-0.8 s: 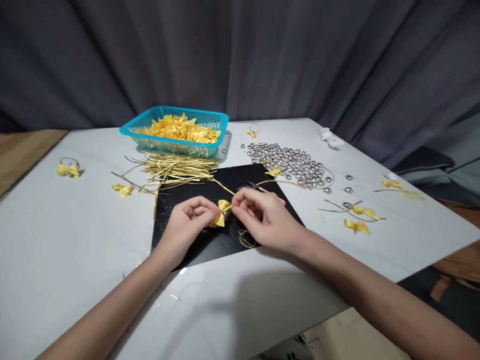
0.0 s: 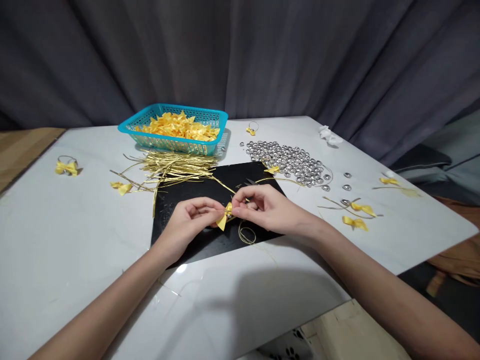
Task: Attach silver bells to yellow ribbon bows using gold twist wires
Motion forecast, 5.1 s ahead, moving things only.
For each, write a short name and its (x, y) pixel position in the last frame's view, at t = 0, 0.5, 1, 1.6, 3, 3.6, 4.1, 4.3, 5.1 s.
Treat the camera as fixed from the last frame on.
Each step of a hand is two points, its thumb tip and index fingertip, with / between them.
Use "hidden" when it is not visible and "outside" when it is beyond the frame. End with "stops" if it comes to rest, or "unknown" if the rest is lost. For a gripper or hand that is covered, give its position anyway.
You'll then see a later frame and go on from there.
yellow ribbon bow with silver bell: (226, 214) (229, 229) (228, 232) (226, 225) (227, 220) (225, 229) (227, 225) (228, 227) (223, 208)
left hand: (225, 213)/(225, 213) (232, 229)/(232, 225) (234, 227)/(231, 227) (230, 217)/(225, 213) (230, 213)/(230, 217) (234, 225)/(225, 217) (231, 224)/(214, 218) (232, 222)/(214, 220) (221, 204)/(200, 209)
right hand: (229, 213)/(233, 215) (235, 228)/(240, 229) (233, 227)/(239, 227) (232, 215)/(233, 222) (236, 214)/(237, 220) (231, 218)/(233, 224) (237, 216)/(237, 220) (239, 219)/(240, 224) (241, 190)/(236, 176)

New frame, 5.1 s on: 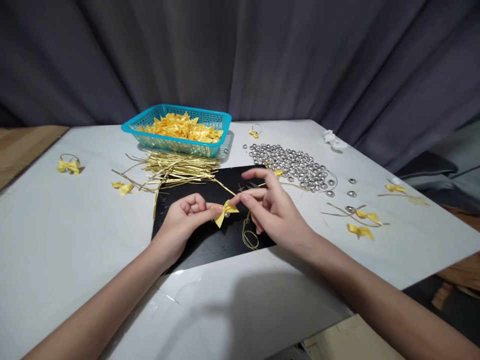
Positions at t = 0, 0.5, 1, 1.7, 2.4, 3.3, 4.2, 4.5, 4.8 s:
right hand: (244, 194)/(239, 179) (236, 208)/(234, 213) (236, 214)/(228, 217) (235, 215)/(228, 219) (234, 216)/(228, 223) (229, 215)/(224, 219) stops

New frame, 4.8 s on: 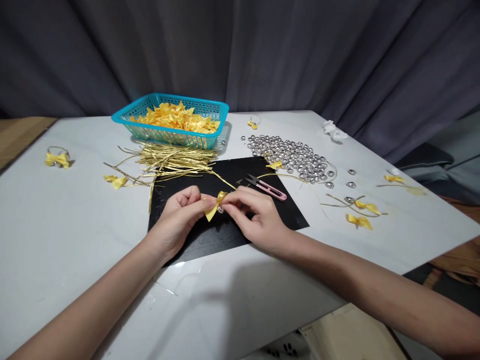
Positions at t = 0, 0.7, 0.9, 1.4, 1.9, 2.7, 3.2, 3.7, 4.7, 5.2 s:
yellow ribbon bow with silver bell: (217, 204) (215, 203) (216, 203) (216, 203) (215, 202) (216, 205) (218, 204) (216, 211) (214, 210) (211, 212)
left hand: (218, 200)/(190, 208) (214, 199)/(189, 208) (214, 199)/(189, 209) (215, 199)/(190, 208) (216, 199)/(188, 209) (217, 201)/(189, 208) (218, 200)/(206, 194) (219, 201)/(204, 199) (216, 200)/(198, 201) (215, 204)/(197, 203)
right hand: (226, 206)/(220, 211) (226, 204)/(220, 208) (226, 205)/(220, 209) (226, 204)/(220, 210) (226, 204)/(220, 210) (225, 206)/(219, 210) (228, 206)/(217, 191) (226, 207)/(218, 203) (225, 215)/(214, 202) (226, 219)/(215, 206)

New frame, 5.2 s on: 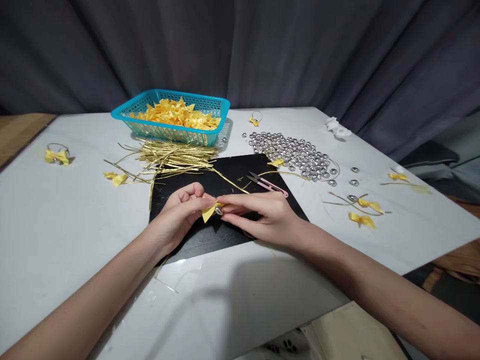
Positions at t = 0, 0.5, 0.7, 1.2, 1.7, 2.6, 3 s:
yellow ribbon bow with silver bell: (212, 210) (212, 209) (212, 209) (214, 210) (217, 214) (222, 212) (221, 206)
thin gold thread with needle: hidden (249, 233) (248, 233) (249, 233) (247, 231) (242, 229) (233, 232)
left hand: (216, 201)/(198, 200) (216, 199)/(195, 201) (217, 201)/(197, 200) (217, 202)/(198, 201) (221, 207)/(200, 205) (226, 205)/(198, 207) (220, 207)/(194, 206)
right hand: (227, 217)/(216, 203) (231, 215)/(219, 204) (230, 217)/(220, 207) (228, 217)/(223, 213) (223, 211)/(226, 208) (223, 194)/(225, 198) (221, 137)/(224, 149)

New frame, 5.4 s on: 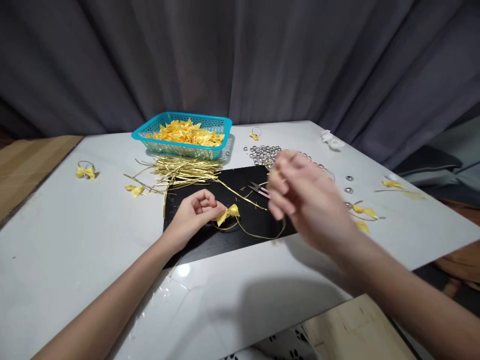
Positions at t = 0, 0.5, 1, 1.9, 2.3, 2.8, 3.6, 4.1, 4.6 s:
thin gold thread with needle: (263, 237) (250, 228) (237, 228) (237, 230) (239, 231) (246, 231) (247, 231) (250, 228) (225, 228)
left hand: (227, 208)/(213, 207) (226, 207)/(212, 204) (228, 208)/(212, 206) (232, 219)/(215, 210) (231, 221)/(212, 209) (228, 213)/(213, 210) (227, 210)/(210, 209) (225, 208)/(208, 208) (227, 213)/(216, 207)
right hand: (283, 155)/(285, 168) (248, 190)/(249, 197) (230, 209)/(236, 209) (227, 219)/(231, 220) (229, 216)/(231, 218) (232, 206)/(234, 211) (235, 208)/(238, 212) (247, 197)/(250, 186) (234, 211)/(231, 213)

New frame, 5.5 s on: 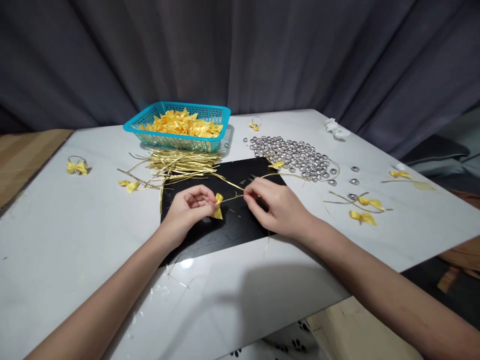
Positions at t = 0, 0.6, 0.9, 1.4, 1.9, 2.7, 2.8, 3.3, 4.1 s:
yellow ribbon bow with silver bell: (217, 206) (203, 196) (215, 209) (196, 206) (177, 203) stops
thin gold thread with needle: (234, 197) (262, 186) (278, 192) (261, 215) (247, 218) (236, 204) (234, 208) (230, 214) (230, 210)
left hand: (220, 207)/(214, 203) (203, 197)/(198, 194) (213, 217)/(211, 210) (198, 205)/(206, 200) (232, 201)/(232, 212) (235, 200)/(231, 207) (236, 199)/(232, 206) (233, 199)/(227, 208) (229, 199)/(226, 208)
right hand: (249, 196)/(248, 202) (342, 181)/(340, 185) (391, 164)/(394, 169) (311, 194)/(307, 202) (241, 195)/(247, 202) (241, 201)/(249, 209) (238, 208)/(246, 214) (237, 202)/(237, 212) (238, 199)/(240, 203)

